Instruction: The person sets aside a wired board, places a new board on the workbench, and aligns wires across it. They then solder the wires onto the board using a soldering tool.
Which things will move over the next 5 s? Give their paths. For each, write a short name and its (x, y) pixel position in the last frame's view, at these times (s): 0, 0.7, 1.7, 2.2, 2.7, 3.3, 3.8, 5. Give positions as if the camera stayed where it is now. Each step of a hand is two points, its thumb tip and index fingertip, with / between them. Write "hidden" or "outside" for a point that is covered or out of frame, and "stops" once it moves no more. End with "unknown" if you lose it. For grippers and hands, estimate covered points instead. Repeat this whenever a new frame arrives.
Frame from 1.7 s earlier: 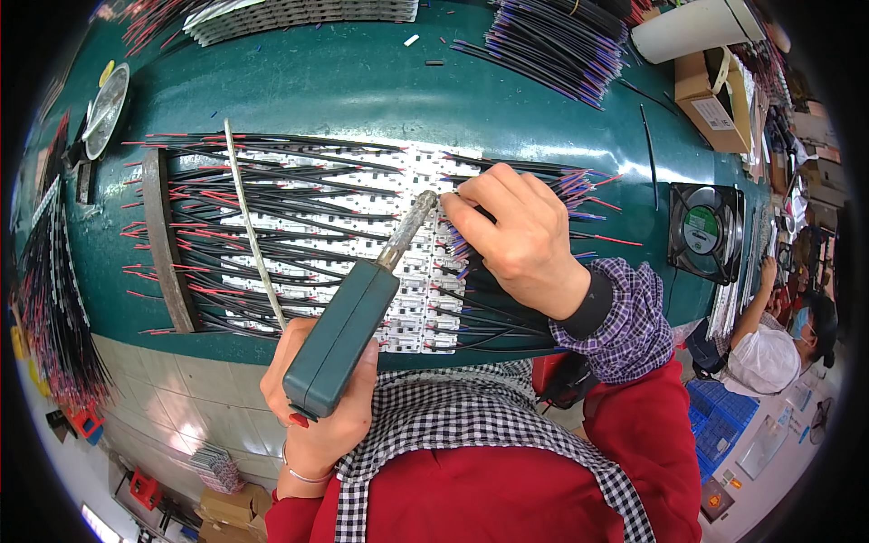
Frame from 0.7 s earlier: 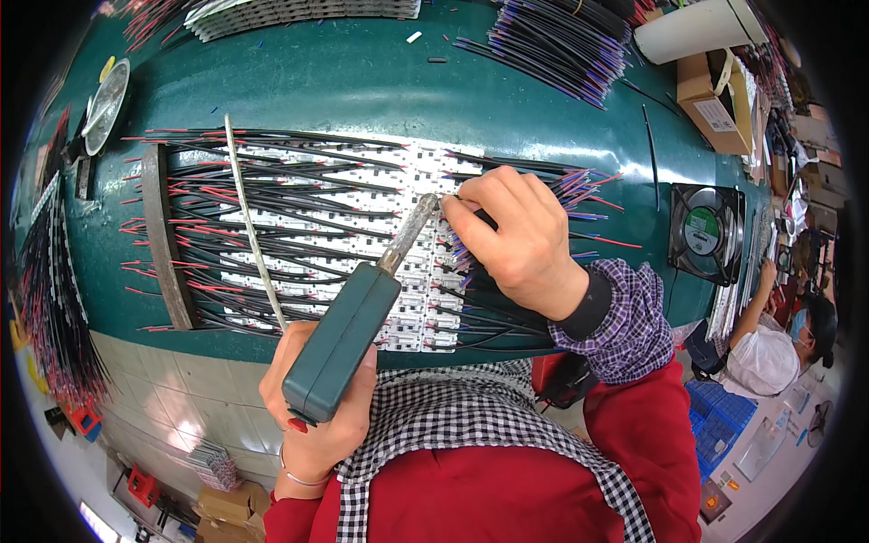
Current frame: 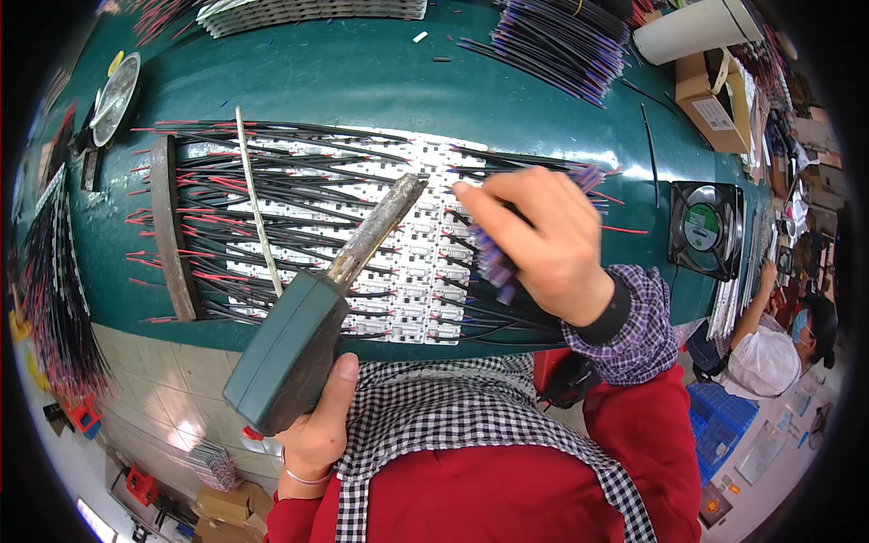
green soldering gun: (304, 323) (335, 329) (332, 333) (351, 329) (345, 331) (352, 334) (276, 335) (363, 327)
bunch of black wires with purple tips: (540, 227) (522, 235) (519, 230) (521, 232) (517, 232) (518, 235) (547, 251) (522, 236)
left hand: (341, 361)/(305, 323) (359, 357)/(343, 337) (351, 361)/(340, 344) (365, 359)/(356, 345) (364, 361)/(353, 346) (368, 367)/(357, 350) (332, 377)/(291, 320) (374, 361)/(368, 349)
right hand: (492, 229)/(475, 194) (470, 240)/(463, 217) (468, 236)/(459, 212) (473, 237)/(456, 211) (464, 240)/(458, 217) (462, 239)/(461, 225) (501, 247)/(482, 210) (473, 234)/(454, 210)

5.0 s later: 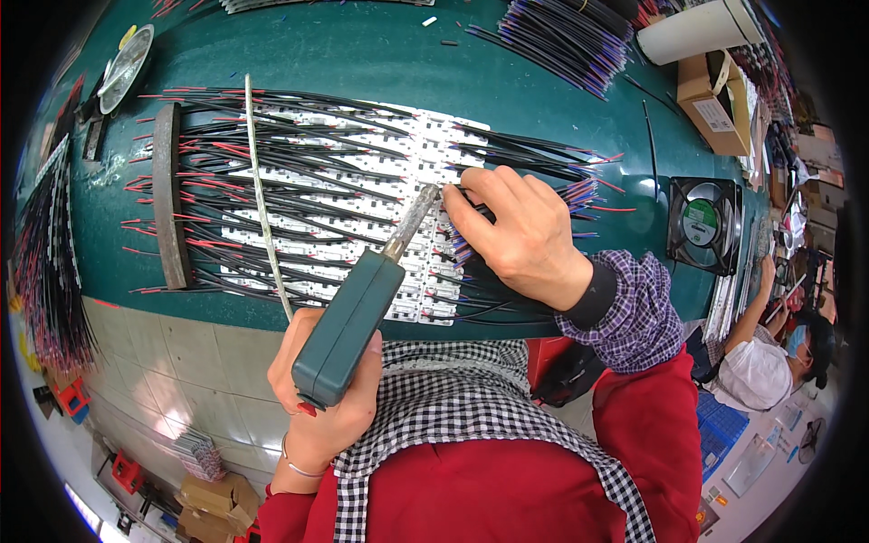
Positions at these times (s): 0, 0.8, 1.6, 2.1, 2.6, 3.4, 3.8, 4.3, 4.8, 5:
green soldering gun: (358, 307) (277, 315) (329, 322) (352, 321) (332, 333) (354, 328) (338, 342) (313, 347) (345, 326) (351, 322)
bunch of black wires with purple tips: (523, 221) (520, 232) (517, 231) (516, 229) (515, 229) (513, 237) (510, 239) (537, 255) (520, 239) (516, 239)
left hand: (368, 343)/(362, 329) (339, 357)/(299, 303) (358, 349)/(340, 324) (366, 351)/(356, 334) (356, 357)/(346, 342) (366, 361)/(358, 348) (360, 369)/(347, 353) (351, 375)/(325, 342) (364, 357)/(350, 337) (367, 353)/(355, 334)
right hand: (474, 218)/(456, 192) (476, 213)/(462, 182) (472, 234)/(457, 207) (465, 234)/(461, 214) (462, 235)/(466, 226) (458, 241)/(454, 216) (459, 242)/(454, 218) (499, 256)/(471, 200) (469, 238)/(455, 209) (467, 242)/(453, 214)

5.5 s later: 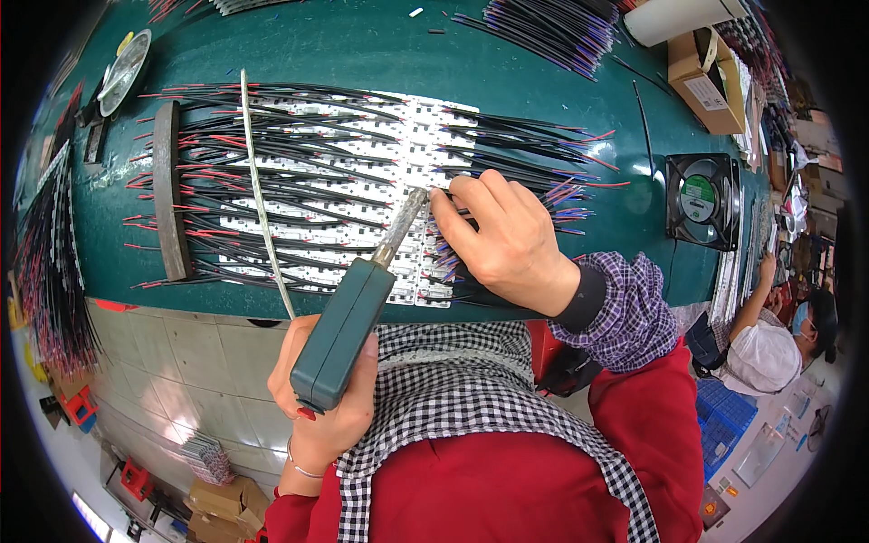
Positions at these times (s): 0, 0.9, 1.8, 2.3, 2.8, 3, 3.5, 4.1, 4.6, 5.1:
green soldering gun: (352, 312) (289, 322) (346, 326) (338, 331) (347, 332) (350, 333) (327, 346) (308, 349) (325, 340) (341, 339)
bunch of black wires with purple tips: (509, 227) (513, 233) (509, 229) (507, 231) (509, 231) (508, 228) (505, 222) (518, 245) (505, 242) (505, 240)
left hand: (364, 344)/(355, 327) (337, 359)/(297, 312) (364, 357)/(353, 341) (360, 360)/(348, 342) (363, 364)/(353, 345) (363, 364)/(354, 351) (352, 363)/(341, 349) (346, 369)/(320, 339) (355, 360)/(334, 341) (359, 363)/(350, 349)
right hand: (460, 227)/(443, 196) (469, 238)/(442, 198) (456, 236)/(451, 216) (458, 236)/(453, 216) (468, 235)/(440, 208) (461, 236)/(447, 213) (455, 238)/(454, 221) (485, 238)/(435, 181) (464, 244)/(442, 220) (456, 244)/(448, 229)

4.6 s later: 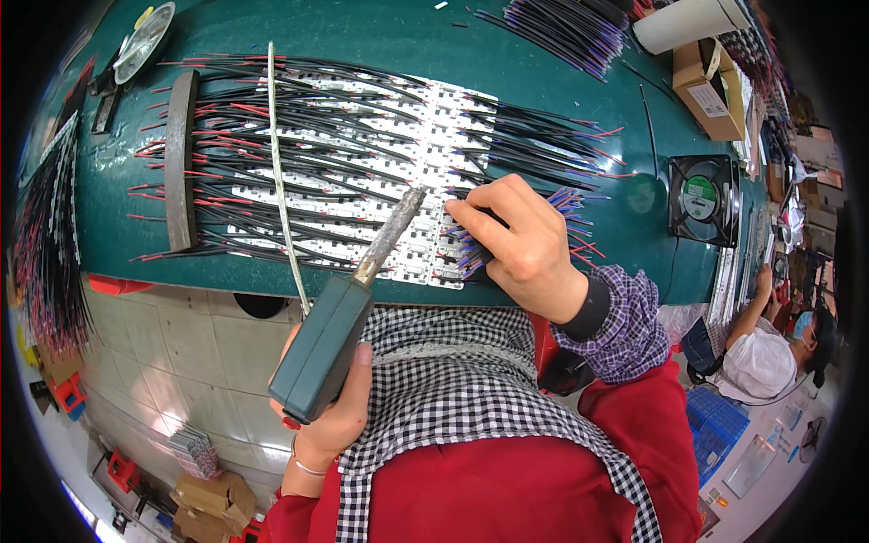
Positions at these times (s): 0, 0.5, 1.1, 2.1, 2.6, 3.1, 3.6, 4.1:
green soldering gun: (333, 326) (349, 326) (355, 326) (356, 329) (359, 329) (344, 318) (271, 332) (282, 331)
left hand: (362, 348)/(342, 327) (367, 351)/(359, 336) (369, 351)/(361, 339) (369, 356)/(362, 342) (370, 358)/(360, 347) (362, 348)/(352, 335) (324, 362)/(286, 324) (328, 359)/(287, 322)
right hand: (479, 232)/(460, 206) (471, 232)/(465, 216) (469, 233)/(466, 215) (477, 236)/(454, 210) (472, 238)/(454, 212) (468, 233)/(459, 215) (468, 232)/(463, 217) (487, 226)/(461, 170)

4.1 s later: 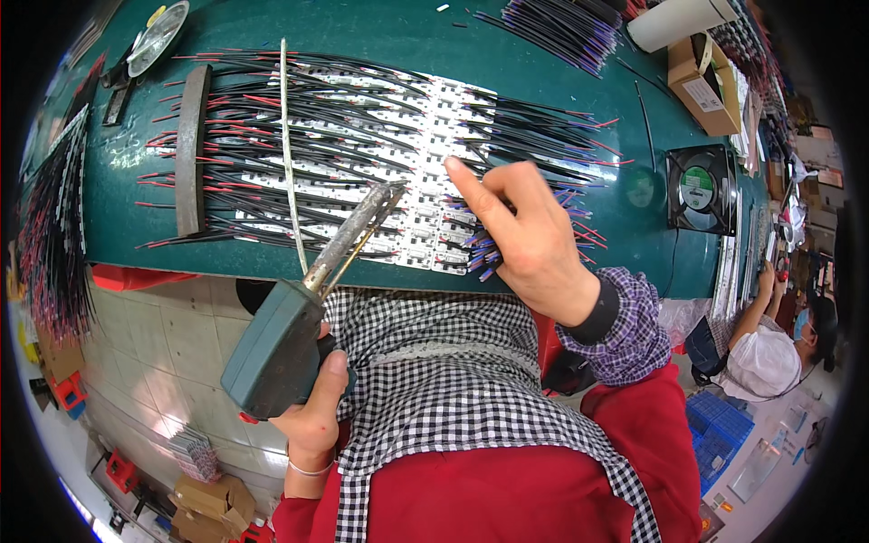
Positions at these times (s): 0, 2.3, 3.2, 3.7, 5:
green soldering gun: (285, 327) (337, 341) (360, 332) (341, 342) (317, 359)
bunch of black wires with purple tips: (527, 228) (518, 241) (513, 239) (515, 238) (515, 257)
left hand: (330, 356)/(290, 318) (364, 364)/(345, 340) (371, 357)/(361, 344) (362, 365)/(353, 350) (361, 382)/(342, 357)
right hand: (487, 222)/(460, 166) (471, 244)/(456, 212) (467, 247)/(457, 224) (468, 244)/(458, 223) (468, 261)/(462, 241)

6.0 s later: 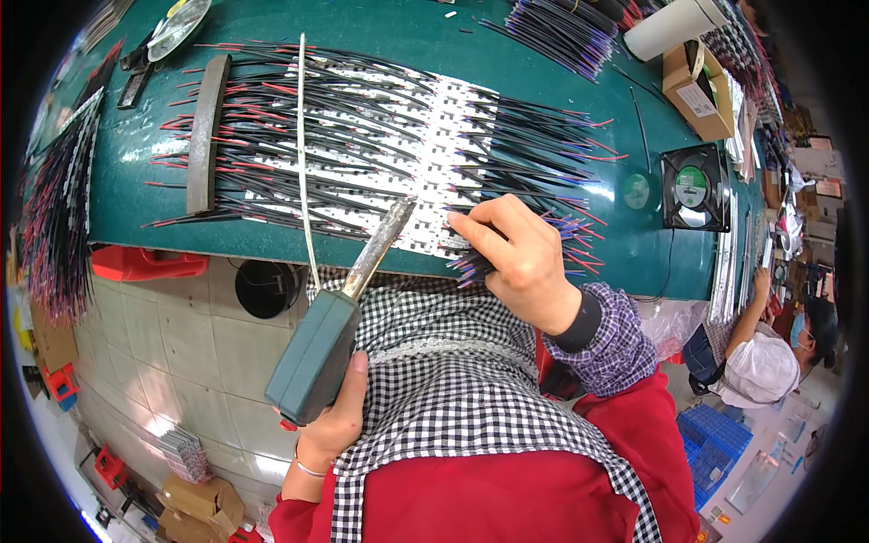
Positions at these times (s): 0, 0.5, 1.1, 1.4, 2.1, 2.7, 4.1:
green soldering gun: (322, 337) (349, 333) (358, 331) (341, 339) (361, 338) (336, 352) (342, 352)
bunch of black wires with purple tips: (520, 248) (509, 248) (509, 246) (508, 246) (507, 252) stops
left hand: (357, 365)/(336, 331) (368, 358)/(359, 344) (368, 361)/(361, 349) (365, 365)/(354, 352) (368, 370)/(362, 356) (363, 371)/(352, 356) (364, 376)/(352, 360)
right hand: (479, 243)/(459, 219) (478, 248)/(450, 225) (465, 250)/(458, 231) (465, 252)/(459, 232) (463, 256)/(455, 233) (463, 256)/(455, 233) (474, 265)/(451, 242)

